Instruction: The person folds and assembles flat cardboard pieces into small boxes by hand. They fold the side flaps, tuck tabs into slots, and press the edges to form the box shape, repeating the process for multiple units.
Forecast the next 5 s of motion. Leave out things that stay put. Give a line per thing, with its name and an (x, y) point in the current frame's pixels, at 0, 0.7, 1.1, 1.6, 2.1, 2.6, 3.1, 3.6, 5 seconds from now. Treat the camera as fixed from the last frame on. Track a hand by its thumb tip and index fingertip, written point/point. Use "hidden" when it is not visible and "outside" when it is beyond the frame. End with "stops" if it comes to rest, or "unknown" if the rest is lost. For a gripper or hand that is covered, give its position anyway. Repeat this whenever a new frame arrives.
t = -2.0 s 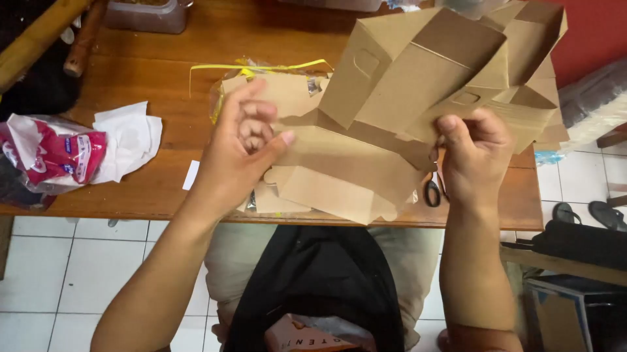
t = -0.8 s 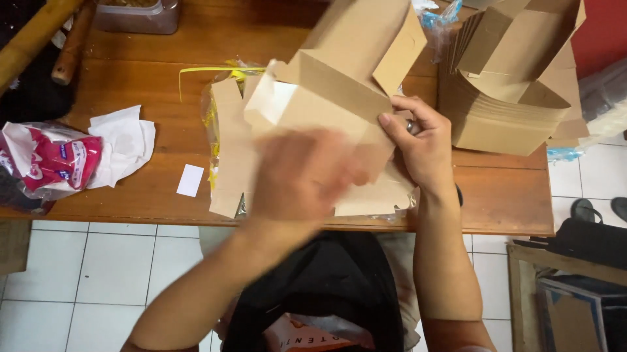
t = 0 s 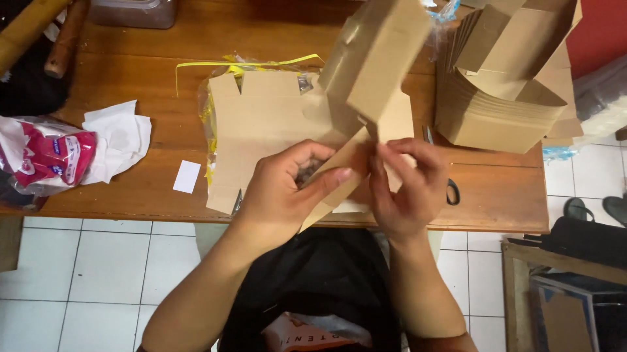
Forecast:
brown cardboard box with lid: (364, 112) (339, 136) (342, 138) (320, 127) (271, 106) (289, 110) (313, 116) (311, 119) (354, 171)
left hand: (351, 172)/(346, 164) (326, 172)/(323, 184) (323, 181)/(338, 177) (335, 182)/(340, 146) (294, 144)/(264, 92) (331, 163)/(335, 155) (332, 156)/(343, 150) (337, 167)/(342, 156) (363, 171)/(357, 143)
right hand: (376, 154)/(383, 147) (349, 178)/(338, 171) (362, 190)/(350, 180) (362, 178)/(354, 163) (364, 204)/(339, 170) (354, 173)/(372, 166) (358, 150)/(380, 154) (364, 163)/(361, 150) (373, 207)/(385, 128)

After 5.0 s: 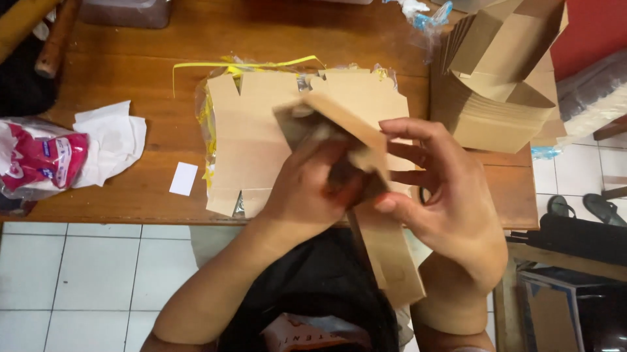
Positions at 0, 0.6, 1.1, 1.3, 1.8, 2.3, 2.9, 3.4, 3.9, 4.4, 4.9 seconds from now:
brown cardboard box with lid: (358, 171) (353, 169) (356, 144) (360, 143) (356, 157) (350, 167) (350, 162) (348, 158) (350, 156) (351, 147) (322, 111)
left hand: (365, 171)/(359, 144) (361, 132)/(354, 103) (353, 146)/(353, 106) (354, 152)/(353, 152) (369, 157)/(359, 157) (368, 164)/(366, 162) (366, 160)/(368, 153) (371, 167)/(363, 159) (360, 157)/(361, 144) (365, 159)/(372, 148) (358, 176)/(377, 166)
right hand: (380, 206)/(388, 128) (407, 173)/(377, 107) (434, 175)/(406, 138) (431, 184)/(397, 155) (393, 155)/(397, 150) (384, 158)/(395, 151) (386, 152)/(392, 140) (389, 154)/(399, 136) (390, 149)/(400, 137) (390, 145)/(399, 142) (394, 155)/(391, 164)

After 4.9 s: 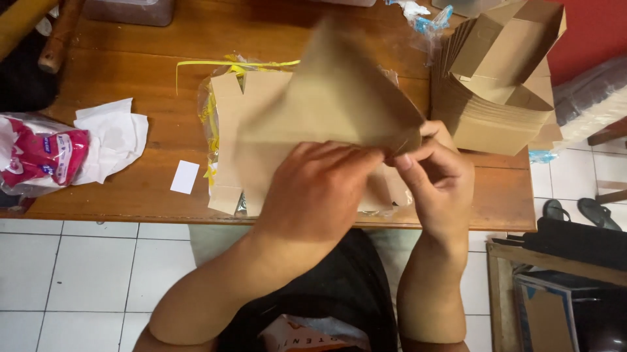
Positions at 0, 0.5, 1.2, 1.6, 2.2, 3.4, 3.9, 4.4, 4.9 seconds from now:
brown cardboard box with lid: (328, 112) (298, 123) (298, 113) (303, 111) (300, 114) (304, 108) (325, 110) (325, 115) (321, 116)
left hand: (363, 176)/(381, 167) (318, 164)/(339, 157) (339, 137)/(336, 150) (331, 138)/(328, 154) (328, 139)/(327, 155) (340, 143)/(337, 152) (357, 156)/(348, 156) (355, 164)/(348, 160) (350, 160)/(354, 145)
right hand: (398, 156)/(395, 165) (365, 165)/(373, 138) (367, 148)/(363, 150) (343, 153)/(348, 151) (336, 164)/(343, 156) (341, 158)/(345, 152) (379, 155)/(408, 140) (373, 153)/(395, 140) (363, 161)/(388, 148)

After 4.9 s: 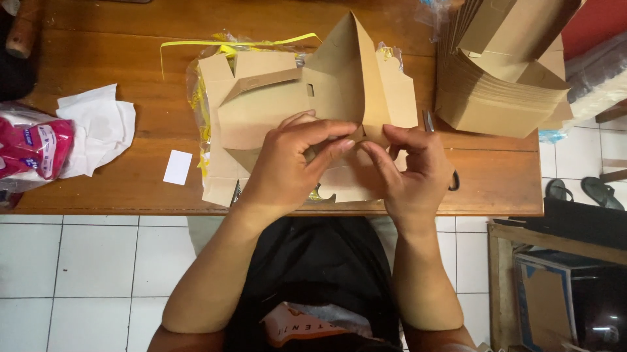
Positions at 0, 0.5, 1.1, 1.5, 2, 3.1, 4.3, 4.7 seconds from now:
brown cardboard box with lid: (318, 98) (316, 98) (314, 101) (309, 104) (309, 123) (327, 166) (338, 163) (391, 115)
left hand: (351, 146)/(355, 130) (351, 144)/(367, 129) (350, 150)/(372, 141) (357, 167)/(362, 155) (313, 177)/(321, 156) (295, 161)/(301, 125) (247, 177)/(297, 136) (315, 154)/(305, 155)
right hand: (364, 146)/(392, 132) (374, 144)/(394, 122) (367, 156)/(383, 153) (370, 159)/(380, 156) (414, 160)/(425, 123) (360, 141)/(356, 124) (394, 167)/(402, 163) (438, 142)/(451, 128)

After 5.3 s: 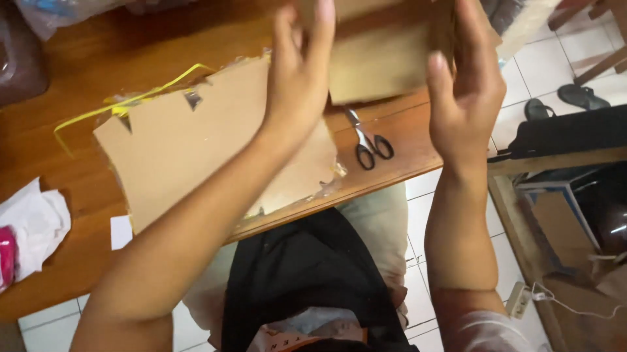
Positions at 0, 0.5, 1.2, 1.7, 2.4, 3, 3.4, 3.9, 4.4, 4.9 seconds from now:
brown cardboard box with lid: (382, 39) (406, 32) (455, 65) (465, 101) (403, 68) (400, 74) stops
stack of nested cardboard boxes: (339, 34) (339, 34) (339, 34) (398, 55) (346, 17) stops
flat die-cut cardboard sheet: (201, 152) (201, 152) (201, 152) (201, 152) (201, 152) (201, 152) (201, 152) (237, 154) (234, 147) (240, 140)
left hand: (323, 10)/(311, 9) (362, 22)/(365, 5) (403, 50)/(409, 21) (369, 101)/(385, 30) (342, 66)/(341, 2) (170, 180)/(132, 148) (121, 217)/(103, 193) (188, 267)/(159, 219) (146, 232)/(158, 225) (179, 218)/(180, 206)
right hand: (437, 54)/outside (458, 33)/(463, 6) (510, 86)/(533, 38) (500, 123)/(496, 119) (453, 68)/(459, 52) (285, 196)/(264, 148) (187, 277)/(152, 243) (206, 247)/(184, 219) (192, 223)/(175, 211) (197, 201)/(182, 137)

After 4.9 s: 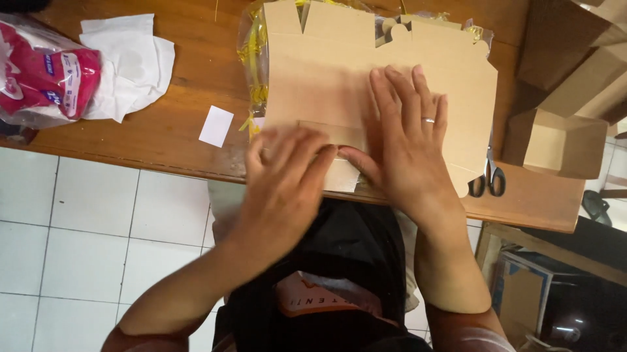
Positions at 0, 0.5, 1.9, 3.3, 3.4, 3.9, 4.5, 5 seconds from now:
flat die-cut cardboard sheet: (372, 98) (367, 100) (370, 100) (372, 111) (372, 108) (371, 109) (378, 106) (378, 108)
left hand: (321, 162)/(334, 151) (334, 172)/(317, 164) (343, 143)/(330, 143) (366, 134)/(331, 58) (366, 136)/(341, 60) (360, 143)/(337, 71) (283, 60)/(285, 30) (285, 80)/(293, 52)
right hand: (338, 150)/(373, 76) (347, 157)/(371, 63) (348, 42)/outside (368, 129)/(360, 112) (370, 108)/(355, 69) (346, 113)/(361, 69) (320, 116)/(322, 68) (320, 84)/(303, 55)

